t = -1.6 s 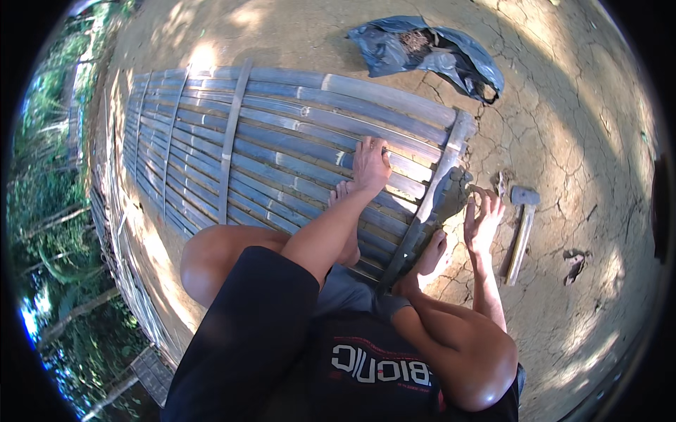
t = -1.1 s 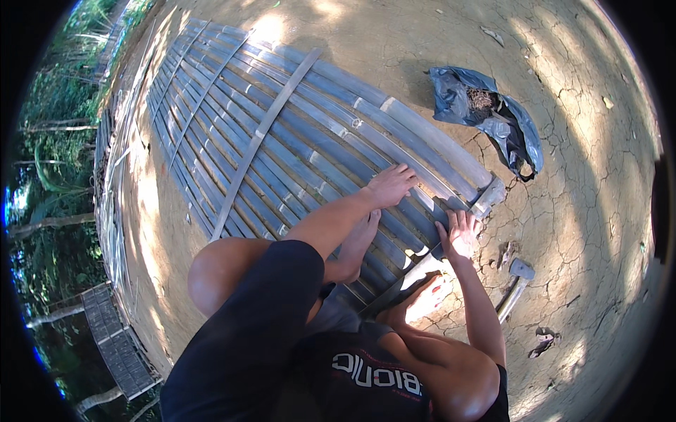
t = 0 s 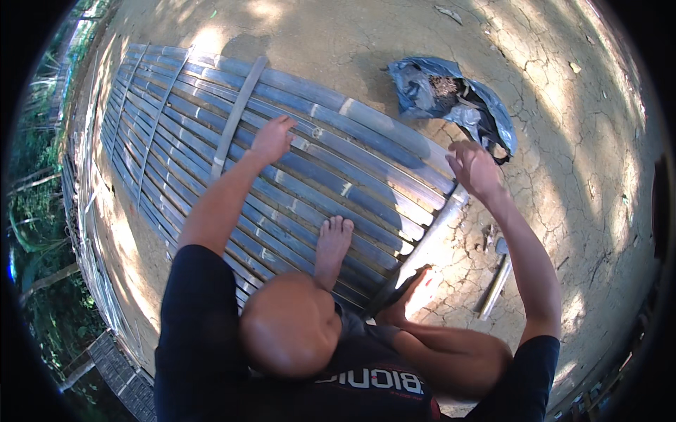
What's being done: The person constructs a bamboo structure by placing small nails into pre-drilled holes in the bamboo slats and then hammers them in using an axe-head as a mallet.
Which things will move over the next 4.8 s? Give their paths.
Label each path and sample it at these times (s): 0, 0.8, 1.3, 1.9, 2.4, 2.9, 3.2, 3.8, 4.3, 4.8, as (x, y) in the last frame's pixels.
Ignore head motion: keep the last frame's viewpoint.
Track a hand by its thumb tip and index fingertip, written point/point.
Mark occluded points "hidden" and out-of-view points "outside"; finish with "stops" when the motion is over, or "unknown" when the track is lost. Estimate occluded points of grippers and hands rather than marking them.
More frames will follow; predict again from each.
left hand: (290, 139)/(293, 124) (299, 129)/(303, 114) (299, 129)/(304, 114) (299, 130)/(303, 114) (297, 127)/(300, 113) (297, 130)/(300, 115) (297, 126)/(301, 111) (302, 113)/(306, 99) stops
right hand: (450, 159)/(453, 150) (403, 187)/(408, 170) (404, 187)/(409, 171) (403, 187)/(409, 171) (402, 187)/(407, 171) (402, 187)/(408, 171) (405, 179)/(412, 162) (404, 166)/(413, 151) stops

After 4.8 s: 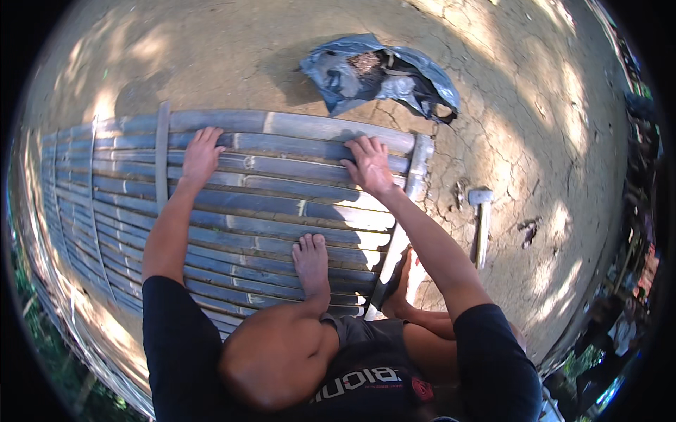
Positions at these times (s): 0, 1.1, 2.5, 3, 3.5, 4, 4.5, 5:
left hand: (222, 150)/(221, 132) (225, 152)/(225, 135) (224, 152)/(225, 134) (243, 173)/(239, 156) (328, 272)/(329, 244) (334, 275)/(333, 247) (323, 238)/(328, 220) (349, 148)/(355, 139)
right hand: (346, 165)/(349, 146) (351, 168)/(353, 149) (350, 167)/(352, 148) (390, 151)/(391, 138) (449, 228)/(447, 222) (386, 238)/(381, 230) (415, 243)/(417, 244) (401, 235)/(409, 238)

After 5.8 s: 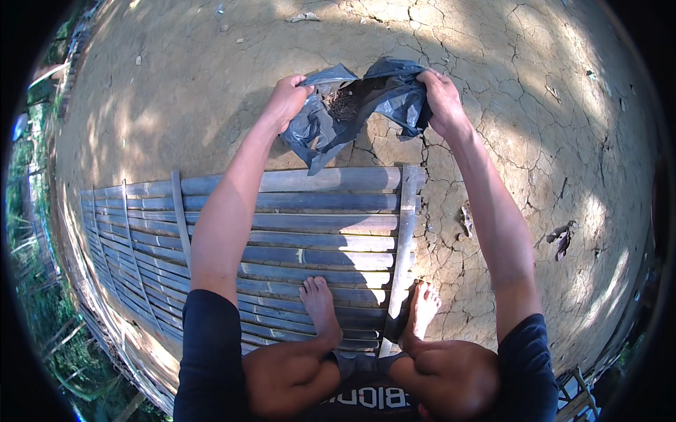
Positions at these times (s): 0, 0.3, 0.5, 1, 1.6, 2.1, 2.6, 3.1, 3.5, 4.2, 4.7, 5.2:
dark plastic bag of nails: (357, 103) (438, 122) (488, 166) (508, 198) stops
small axe with wooden handle: (500, 236) (500, 236) (500, 236) (500, 236) (500, 236) (500, 236) (498, 235) (497, 235) (496, 234) (484, 274) (489, 270) (448, 258)
small nail: hidden hidden hidden hidden (489, 170) (487, 178) (485, 187) (512, 218) (387, 185) (410, 226) (415, 228) (407, 224)
left hand: (311, 87)/(311, 85) (400, 94)/(402, 93) (460, 138)/(459, 134) (471, 161)/(461, 139) (466, 167)/(457, 148) (456, 176)/(449, 154) (472, 191)/(478, 175) (505, 213)/(506, 207) (389, 188)/(395, 181) (391, 239)/(407, 232) (397, 237)/(412, 234) (395, 236)/(404, 233)
right hand: (419, 75)/(410, 75) (514, 105)/(505, 105) (547, 157)/(540, 153) (487, 181)/(490, 176) (491, 181)/(489, 180) (476, 181)/(478, 182) (491, 194)/(487, 198) (515, 218)/(507, 230) (497, 253)/(513, 248) (463, 288)/(463, 295) (464, 286)/(465, 300) (428, 283)/(424, 288)

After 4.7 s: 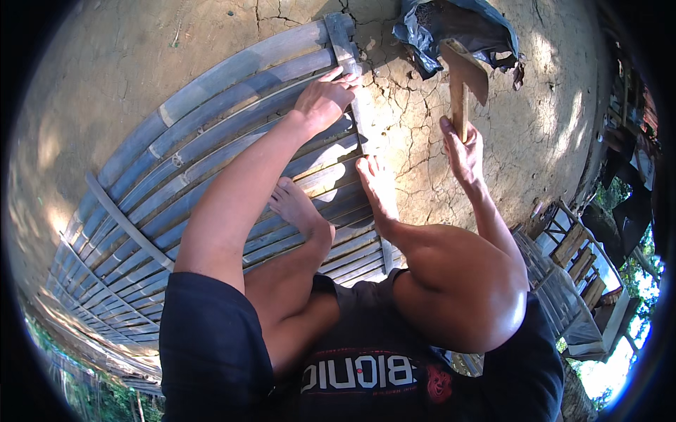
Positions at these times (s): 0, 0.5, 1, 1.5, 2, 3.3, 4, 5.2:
small axe with wooden handle: (459, 95) (404, 100) (377, 103) (399, 90) (379, 87) (398, 96) (430, 101) (430, 101)
small nail: (355, 80) (344, 79) (334, 116) (338, 118) (334, 114) (319, 118) (219, 168) (226, 169)
left hand: (339, 97)/(353, 88) (337, 96)/(345, 90) (331, 125)/(332, 118) (336, 121)/(331, 114) (334, 132)/(331, 114) (319, 135)/(315, 118) (220, 170)/(219, 167) (230, 164)/(226, 162)
right hand: (437, 119)/(444, 135) (393, 132)/(391, 139) (378, 129)/(375, 125) (392, 125)/(389, 118) (384, 117)/(382, 102) (414, 122)/(412, 103) (297, 150)/(288, 132) (313, 141)/(308, 112)

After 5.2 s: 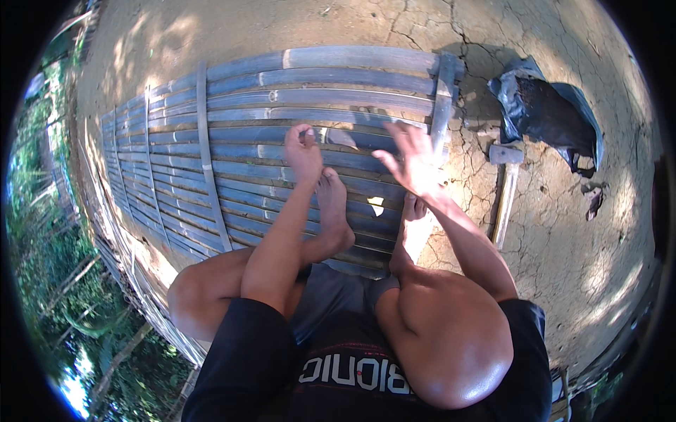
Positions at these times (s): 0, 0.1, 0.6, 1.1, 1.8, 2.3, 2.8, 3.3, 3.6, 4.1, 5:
small axe with wooden handle: (507, 185) (507, 185) (513, 175) (476, 199) (460, 186) (451, 180) (451, 178) (444, 176) (447, 176) (468, 190) (465, 190)
small nail: (308, 132) (331, 130) (419, 163) (423, 149) (430, 153) (429, 154) (429, 155) (431, 156) (430, 157) hidden hidden
left hand: (314, 131)/(313, 128) (334, 131)/(334, 127) (421, 164)/(423, 159) (420, 151)/(425, 146) (429, 152)/(429, 149) (424, 155)/(429, 150) (428, 154)/(430, 149) (426, 155)/(428, 151) (426, 155)/(429, 151) (426, 168)/(413, 141) (428, 164)/(401, 135)
right hand: (387, 151)/(397, 125) (442, 150)/(455, 132) (503, 193)/(516, 187) (468, 209)/(467, 218) (457, 205)/(464, 195) (449, 201)/(459, 187) (447, 202)/(459, 185) (444, 201)/(455, 184) (446, 201)/(455, 187) (457, 209)/(467, 197) (449, 208)/(456, 202)

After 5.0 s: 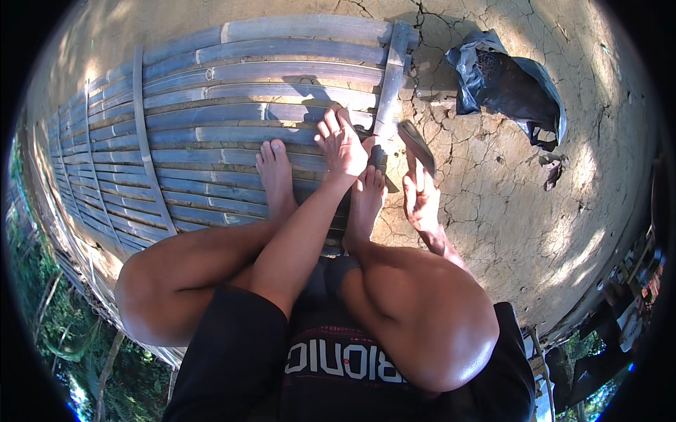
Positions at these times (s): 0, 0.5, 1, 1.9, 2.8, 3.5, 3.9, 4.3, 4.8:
small axe with wooden handle: (416, 164) (405, 158) (423, 150) (414, 156) (468, 188) (466, 194) (470, 196) stops
small nail: hidden hidden hidden hidden hidden hidden (486, 60) (369, 117) (350, 128)
left hand: (375, 139)/(346, 110) (379, 142)/(348, 111) (380, 140)/(345, 108) (380, 141)/(347, 112) (437, 101)/(436, 92) (468, 70)/(472, 69) (488, 63)/(489, 55) (365, 119)/(370, 118) (348, 133)/(345, 132)
right hand: (400, 182)/(407, 175) (401, 175)/(408, 170) (404, 174)/(411, 168) (402, 175)/(410, 166) (454, 201)/(451, 208) (455, 201)/(451, 207) (459, 200)/(455, 205) stops

